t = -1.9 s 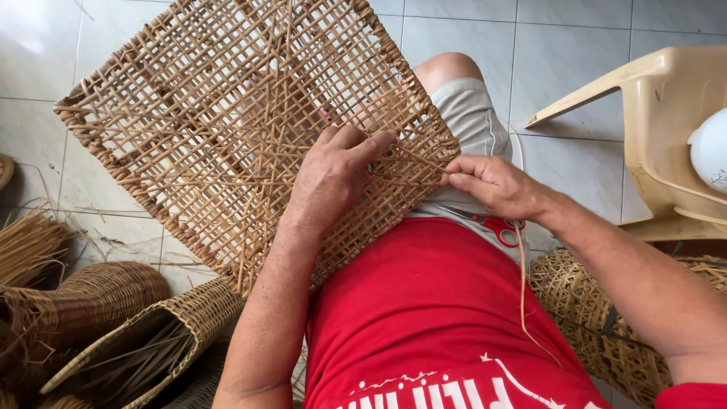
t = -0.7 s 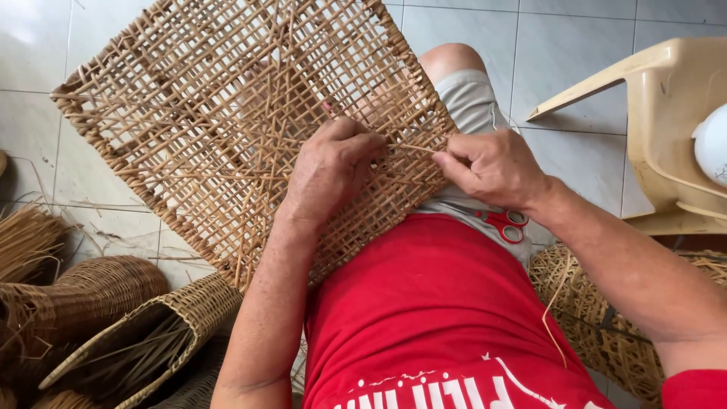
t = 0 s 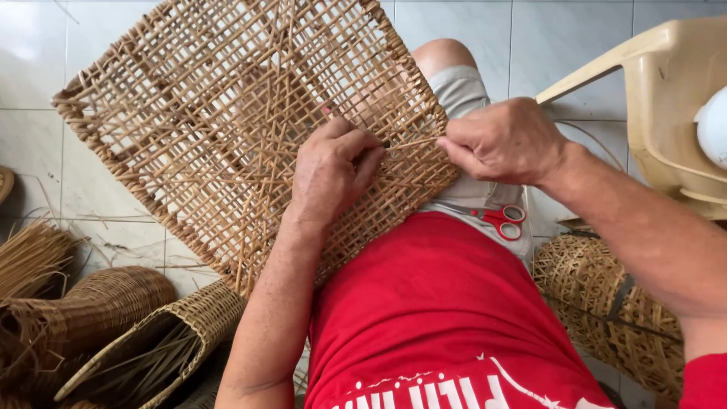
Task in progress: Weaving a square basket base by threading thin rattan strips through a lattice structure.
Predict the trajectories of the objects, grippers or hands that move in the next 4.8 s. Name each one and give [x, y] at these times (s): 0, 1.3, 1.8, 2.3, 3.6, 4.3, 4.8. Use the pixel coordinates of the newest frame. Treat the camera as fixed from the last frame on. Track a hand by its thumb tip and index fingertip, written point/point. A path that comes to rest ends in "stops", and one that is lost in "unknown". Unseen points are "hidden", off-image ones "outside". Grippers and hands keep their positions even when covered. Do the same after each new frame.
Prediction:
square woven rattan basket base: [254, 120] [249, 116] [257, 114] [262, 113] [250, 129] [255, 139] [253, 141]
long thin rattan strip: [420, 142] [547, 155] [539, 141] [554, 125] [562, 92] [409, 132] [421, 129]
left hand: [382, 150]/[377, 147] [369, 151]/[368, 151] [374, 154]/[375, 154] [378, 162]/[385, 162] [324, 156]/[315, 127] [331, 145]/[330, 147] [330, 138]/[327, 145]
right hand: [453, 141]/[483, 150] [420, 154]/[405, 148] [431, 160]/[415, 164] [437, 157]/[419, 160] [423, 146]/[447, 128] [424, 134]/[472, 147] [439, 127]/[477, 144]

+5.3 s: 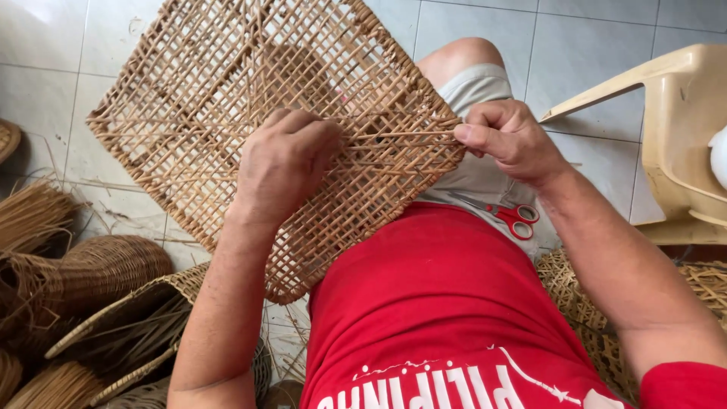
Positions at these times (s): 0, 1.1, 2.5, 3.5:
long thin rattan strip: [437, 133] [443, 132] [453, 138] [475, 136]
left hand: [331, 139]/[330, 142] [354, 174]/[359, 147] [361, 189]/[365, 156] [357, 190]/[358, 161]
right hand: [456, 133]/[485, 155] [473, 136]/[497, 155] [481, 145]/[502, 162] [504, 142]/[518, 157]

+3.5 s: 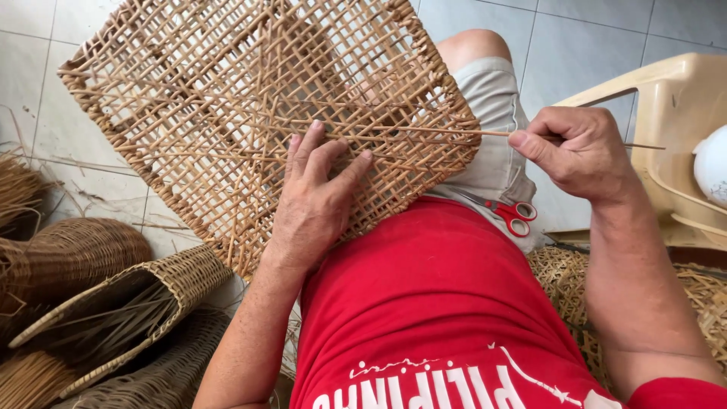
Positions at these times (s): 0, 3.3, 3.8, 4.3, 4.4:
square woven rattan basket base: [273, 107] [294, 101] [322, 93] stops
long thin rattan strip: [488, 133] hidden [443, 106] [486, 113] [460, 111]
left hand: [365, 183]/[369, 152] [402, 144]/[412, 95] [471, 136]/[488, 54] [419, 130]/[414, 112] [401, 123]/[394, 106]

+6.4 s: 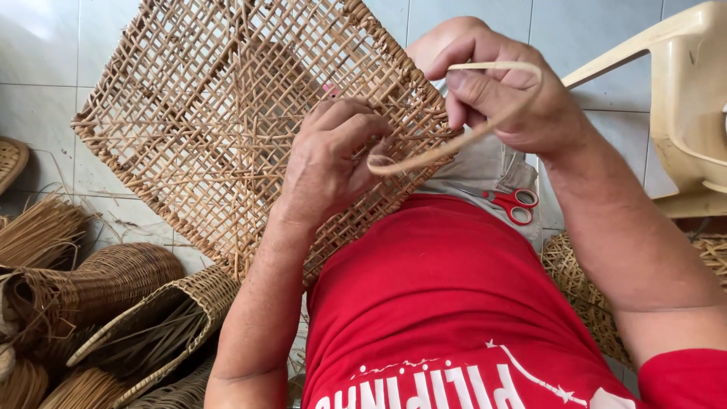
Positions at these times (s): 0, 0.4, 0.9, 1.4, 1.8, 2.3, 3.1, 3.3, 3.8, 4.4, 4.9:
square woven rattan basket base: [264, 123] [266, 126] [254, 126] [237, 131] [243, 123] [258, 120] [254, 123] [254, 124] [256, 124] [246, 127] [241, 124]
long thin rattan strip: [471, 136] [376, 56] [388, 55] [529, 39] [457, 64] [452, 118] [460, 114] [471, 77] [430, 125] [346, 96] [464, 134]
left hand: [397, 147]/[386, 134] [374, 137]/[375, 129] [373, 134]/[374, 127] [377, 120]/[376, 116] [380, 129]/[379, 122] [385, 134]/[382, 122] [381, 134]/[380, 120] [384, 128]/[381, 121] [421, 141]/[410, 97] [387, 106]/[378, 95] [419, 121]/[406, 85]
right hand: [450, 84]/[436, 76] [456, 98]/[436, 95] [467, 99]/[449, 96] [497, 96]/[478, 92] [504, 116]/[486, 112] [507, 133]/[490, 127] [504, 134]/[485, 127] [498, 131]/[478, 127] [425, 120]/[415, 122] [405, 121]/[385, 110] [410, 126]/[401, 105]

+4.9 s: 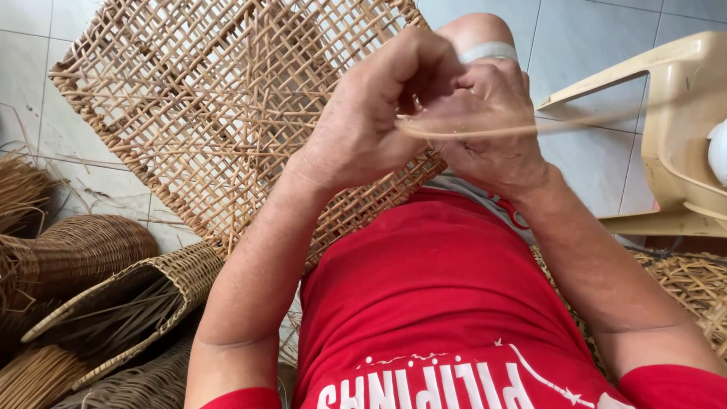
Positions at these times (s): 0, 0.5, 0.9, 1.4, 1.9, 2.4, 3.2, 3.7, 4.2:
long thin rattan strip: [500, 132] [541, 133] [540, 136] [545, 138] [556, 140] [560, 127] [531, 57] [546, 101] [540, 120]
left hand: [452, 114]/[447, 73] [361, 151]/[355, 138] [357, 143]/[355, 135] [357, 143]/[357, 141] [367, 129]/[359, 140] [377, 129]/[375, 115] [370, 138]/[370, 131] [377, 166]/[380, 137] [365, 157]/[373, 138]
right hand: [430, 119]/[425, 96] [425, 117]/[424, 80] [417, 125]/[423, 83] [417, 127]/[424, 86] [415, 129]/[418, 107] [446, 130]/[449, 124] [402, 113]/[414, 108] [467, 117]/[473, 120] [559, 124]/[564, 122]

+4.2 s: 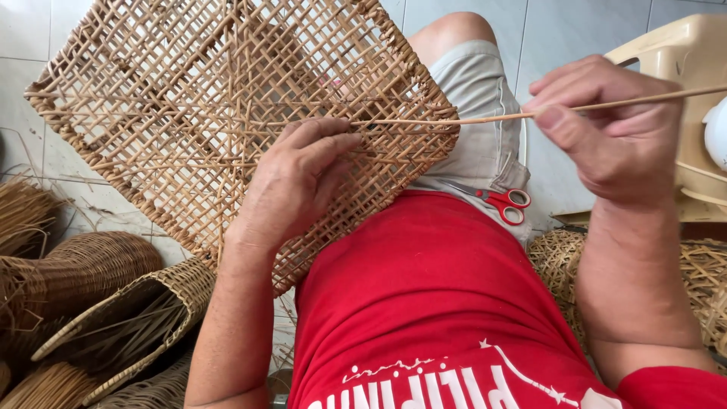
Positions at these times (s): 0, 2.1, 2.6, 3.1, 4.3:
square woven rattan basket base: [243, 114] [260, 103] [254, 107] [252, 111] [252, 116]
long thin rattan strip: [523, 115] [191, 61] [200, 116] [226, 140] [210, 126]
right hand: [541, 118]/[546, 116] [396, 123]/[403, 120] [419, 115]/[408, 112] [419, 109]/[413, 110] [420, 121]/[401, 109]

